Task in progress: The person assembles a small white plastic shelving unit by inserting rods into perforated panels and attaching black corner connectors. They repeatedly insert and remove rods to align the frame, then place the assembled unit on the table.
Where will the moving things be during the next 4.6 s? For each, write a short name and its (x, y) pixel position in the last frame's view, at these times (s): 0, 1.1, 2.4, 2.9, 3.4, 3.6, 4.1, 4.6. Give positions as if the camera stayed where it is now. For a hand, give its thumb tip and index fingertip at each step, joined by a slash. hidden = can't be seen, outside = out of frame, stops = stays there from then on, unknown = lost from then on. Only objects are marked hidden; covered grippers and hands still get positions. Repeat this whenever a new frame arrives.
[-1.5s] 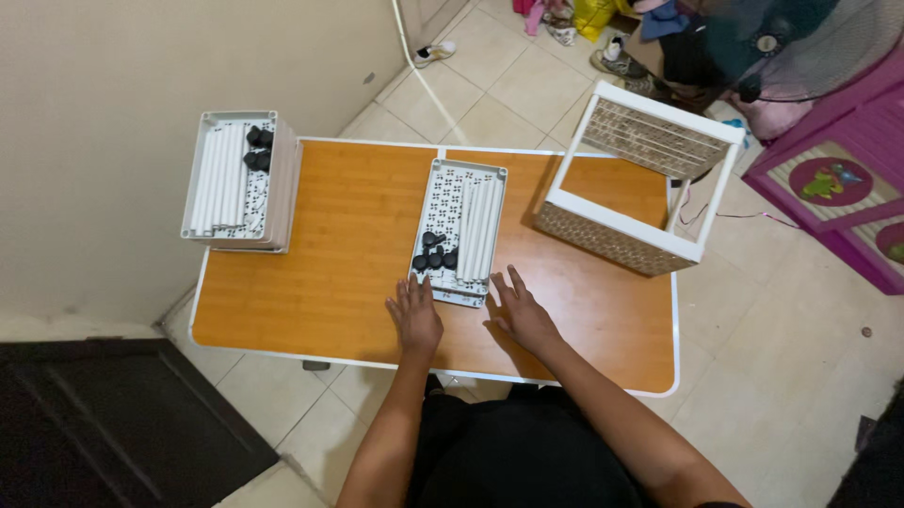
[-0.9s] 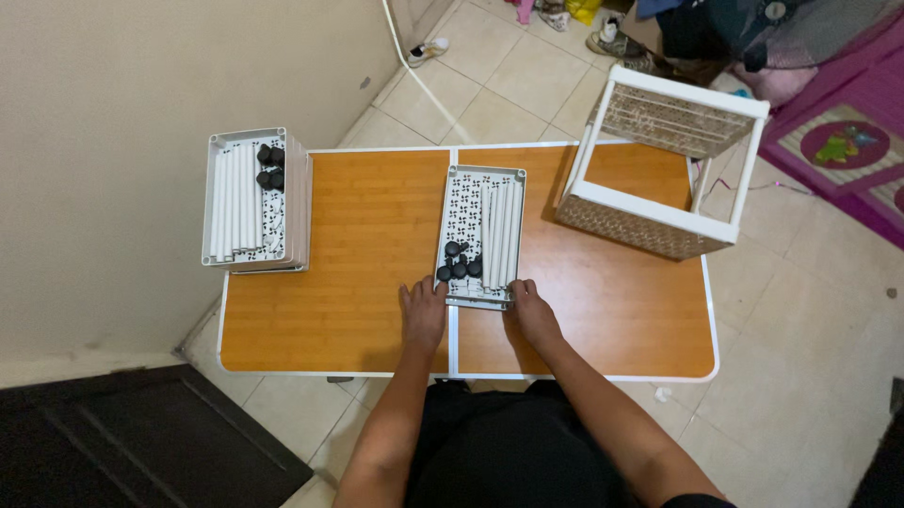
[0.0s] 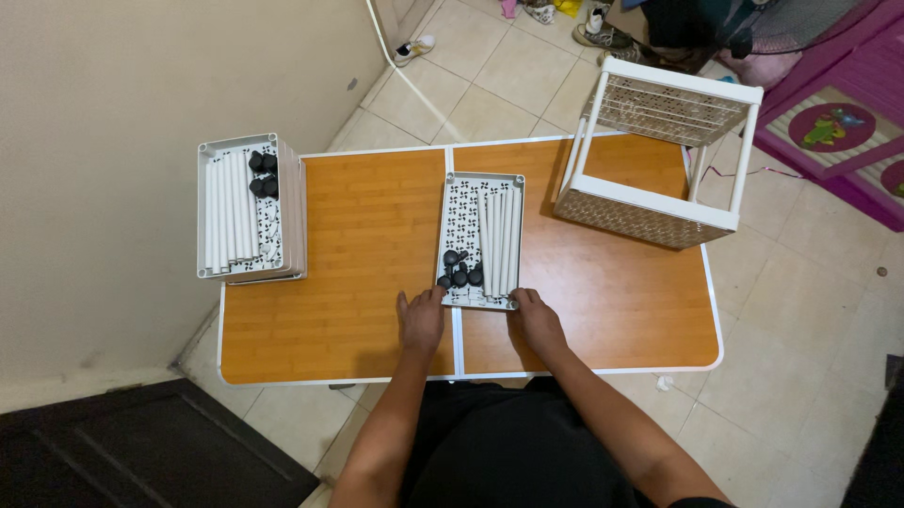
stacked white trays holding rods and black casters: (480, 240) (442, 232) (436, 226) stops
white perforated shelf tray: (672, 103) (672, 103) (672, 103) (672, 103) (680, 105) (674, 113) (602, 170) (595, 173)
white perforated tray with four attached rods: (643, 216) (643, 216) (643, 216) (643, 216) (650, 213) (654, 222) (655, 276) (669, 271)
left hand: (437, 303)/(440, 295) (417, 302)/(412, 293) (455, 282)/(455, 258) (574, 237)/(566, 209) (598, 199)/(564, 178) (600, 221)/(572, 189) (602, 330)/(584, 289) (569, 295)/(582, 264)
right hand: (511, 307)/(513, 297) (487, 280)/(478, 287) (544, 281)/(547, 259) (694, 247)/(707, 228) (717, 227)/(733, 205) (722, 232)/(736, 213) (711, 251)/(717, 230) (623, 305)/(623, 274)

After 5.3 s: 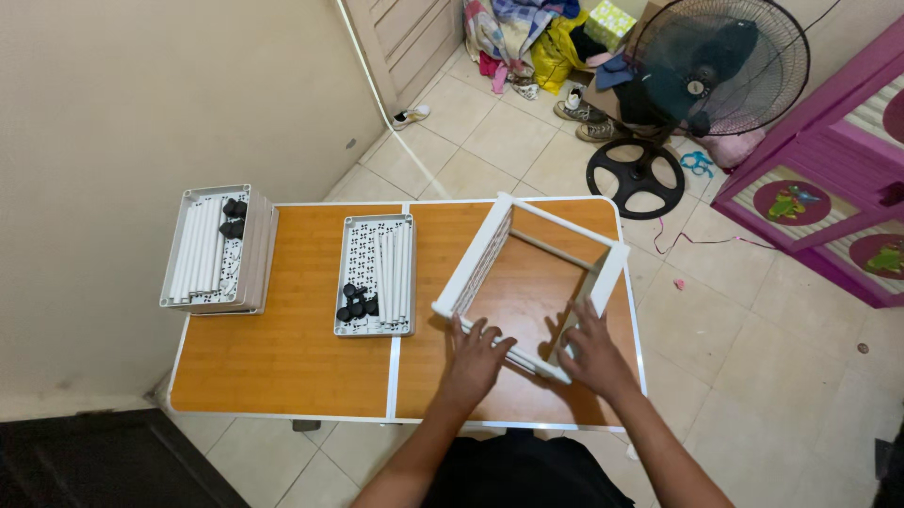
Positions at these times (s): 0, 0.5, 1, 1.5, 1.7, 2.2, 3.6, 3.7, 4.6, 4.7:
white perforated shelf tray: (477, 260) (475, 280) (476, 271) (474, 266) (477, 267) (477, 267) (461, 325) stops
white perforated tray with four attached rods: (588, 308) (593, 287) (597, 283) (597, 281) (597, 282) (600, 280) (580, 312) (581, 310) (582, 300) (581, 299)
left hand: (497, 352)/(514, 340) (465, 361)/(484, 338) (475, 347)/(486, 315) (474, 344)/(485, 313) (475, 346)/(485, 315) (474, 345)/(485, 314) (470, 307)/(447, 267) (471, 308)/(452, 267) stops
right hand: (559, 350)/(565, 341) (591, 318)/(576, 305) (484, 350)/(487, 338) (481, 346)/(492, 341) (481, 345)/(492, 342) (485, 348)/(495, 342) (490, 278)/(491, 260) (486, 269)/(486, 251) (470, 261)/(474, 255) (470, 262)/(473, 256)

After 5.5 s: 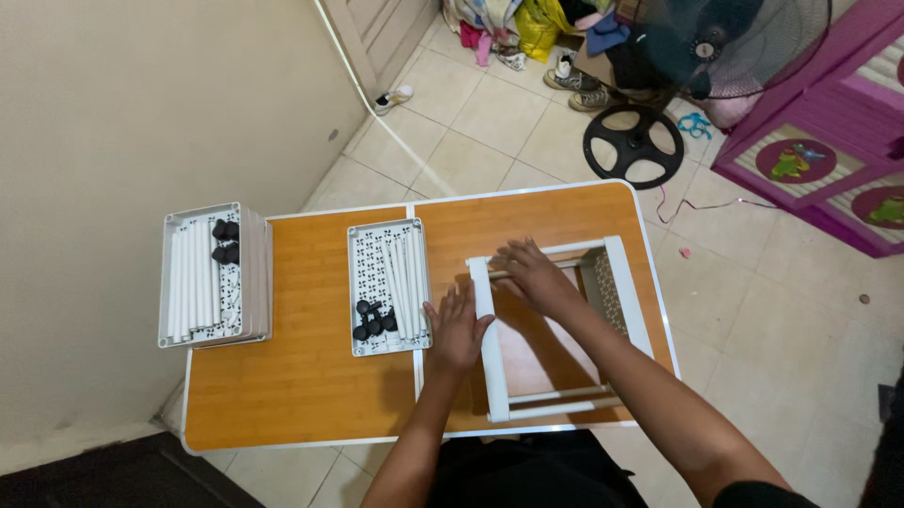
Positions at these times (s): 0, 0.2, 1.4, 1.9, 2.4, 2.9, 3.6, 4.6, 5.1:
white perforated shelf tray: (487, 337) (487, 334) (479, 346) (471, 338) (475, 313) (474, 293) (479, 333) (478, 309) (484, 313)
white perforated tray with four attached rods: (617, 310) (621, 318) (634, 328) (644, 329) (629, 301) (625, 281) (636, 322) (610, 291) (614, 301)
left hand: (491, 316)/(470, 283) (486, 364)/(473, 331) (479, 361)/(472, 362) (473, 336)/(468, 330) (478, 328)/(481, 323) (490, 366)/(465, 327) (482, 342)/(466, 300) (475, 296)/(456, 254) (486, 318)/(471, 279)
right hand: (502, 285)/(494, 262) (525, 354)/(512, 328) (569, 347)/(556, 329) (549, 291)/(544, 269) (518, 373)/(511, 352) (513, 348)/(509, 328) (507, 327)/(505, 311) (511, 404)/(505, 381) (509, 396)/(508, 382)

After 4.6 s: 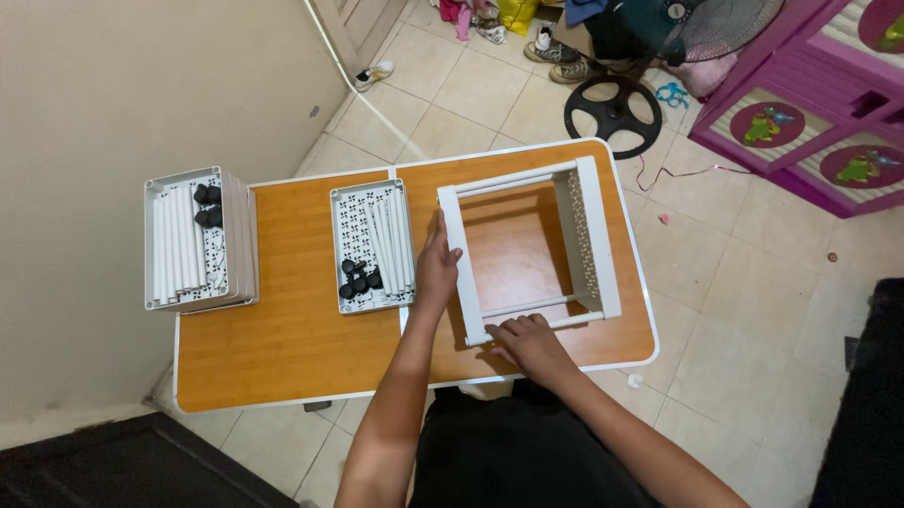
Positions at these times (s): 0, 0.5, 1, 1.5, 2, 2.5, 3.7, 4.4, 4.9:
white perforated shelf tray: (460, 264) (467, 268) (491, 242) (495, 217) (502, 207) (498, 211) (497, 219) stops
white perforated tray with four attached rods: (586, 238) (590, 248) (613, 228) (615, 198) (623, 191) (617, 195) (616, 202) (617, 203) (618, 210)
left hand: (458, 252)/(437, 212) (469, 273)/(453, 237) (502, 320)/(494, 279) (501, 286)/(501, 252) (503, 276)/(507, 242) (505, 278)/(503, 246) (499, 288)/(502, 254) stops
right hand: (496, 352)/(490, 331) (493, 344)/(492, 331) (515, 319)/(514, 307) (525, 287)/(521, 278) (527, 274)/(529, 266) (521, 279)/(524, 268) (518, 288)/(521, 277) (518, 289)/(521, 278) (516, 296)/(517, 281)

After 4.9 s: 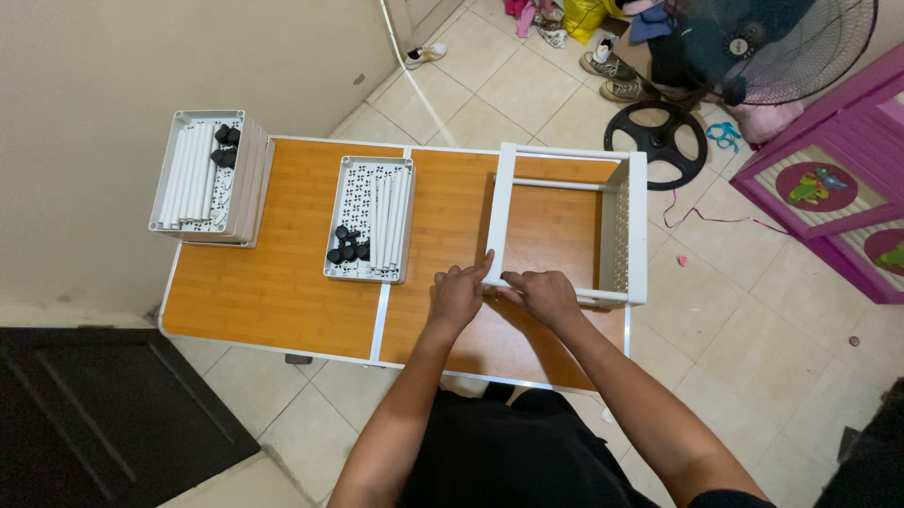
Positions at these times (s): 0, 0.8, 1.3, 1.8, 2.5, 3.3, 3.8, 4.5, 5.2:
white perforated shelf tray: (499, 216) (483, 245) (484, 258) (484, 260) (494, 260) (491, 263) (484, 265) (482, 271) (477, 274)
white perforated tray with four attached rods: (623, 229) (613, 246) (613, 255) (608, 242) (613, 234) (612, 238) (609, 242) (603, 256) (597, 266)
left hand: (482, 285)/(494, 253) (483, 325)/(482, 288) (485, 295)/(480, 264) (495, 240)/(474, 210) (499, 219)/(484, 185) (498, 218)/(483, 185) (496, 219)/(481, 185) (489, 223)/(490, 220) (486, 226)/(488, 223)
right hand: (501, 292)/(506, 278) (506, 328)/(508, 317) (528, 283)/(524, 270) (523, 209)/(521, 186) (501, 195)/(500, 185) (500, 197)/(501, 189) (497, 200)/(500, 191) (494, 200)/(498, 197) (493, 208)/(494, 201)

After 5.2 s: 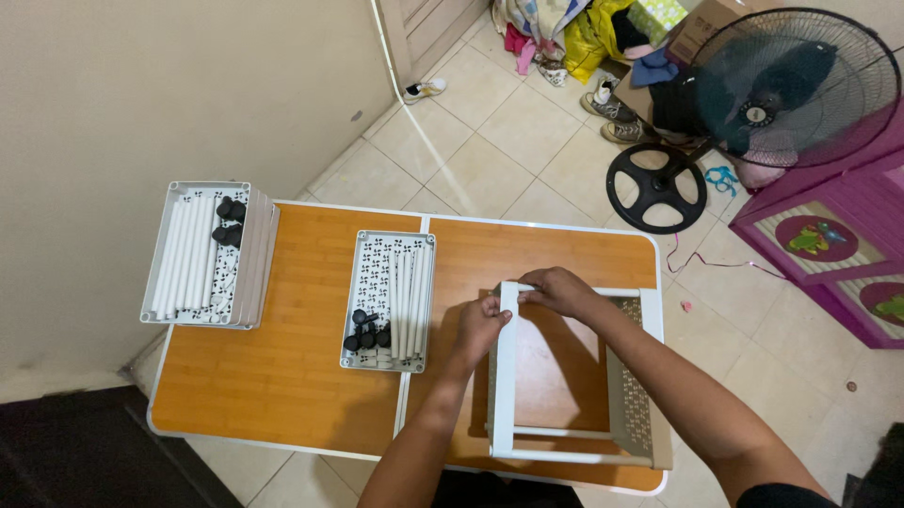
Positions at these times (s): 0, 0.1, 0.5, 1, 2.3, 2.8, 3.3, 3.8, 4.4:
white perforated tray with four attached rods: (638, 377) (639, 378) (640, 375) (641, 378) (641, 379) (639, 374) (648, 387) (653, 394) (652, 394)
left hand: (510, 313)/(512, 308) (510, 314)/(511, 307) (509, 313)/(508, 308) (510, 314)/(507, 313) (511, 310)/(510, 306) (496, 321)/(488, 317) (499, 388)/(499, 379) (506, 441)/(504, 422) (495, 431)/(495, 421)
right hand: (522, 300)/(522, 290) (521, 300)/(520, 289) (518, 299)/(519, 287) (522, 298)/(519, 288) (513, 292)/(519, 288) (529, 289)/(529, 278) (539, 415)/(537, 396) (573, 480)/(564, 449) (616, 479)/(597, 456)

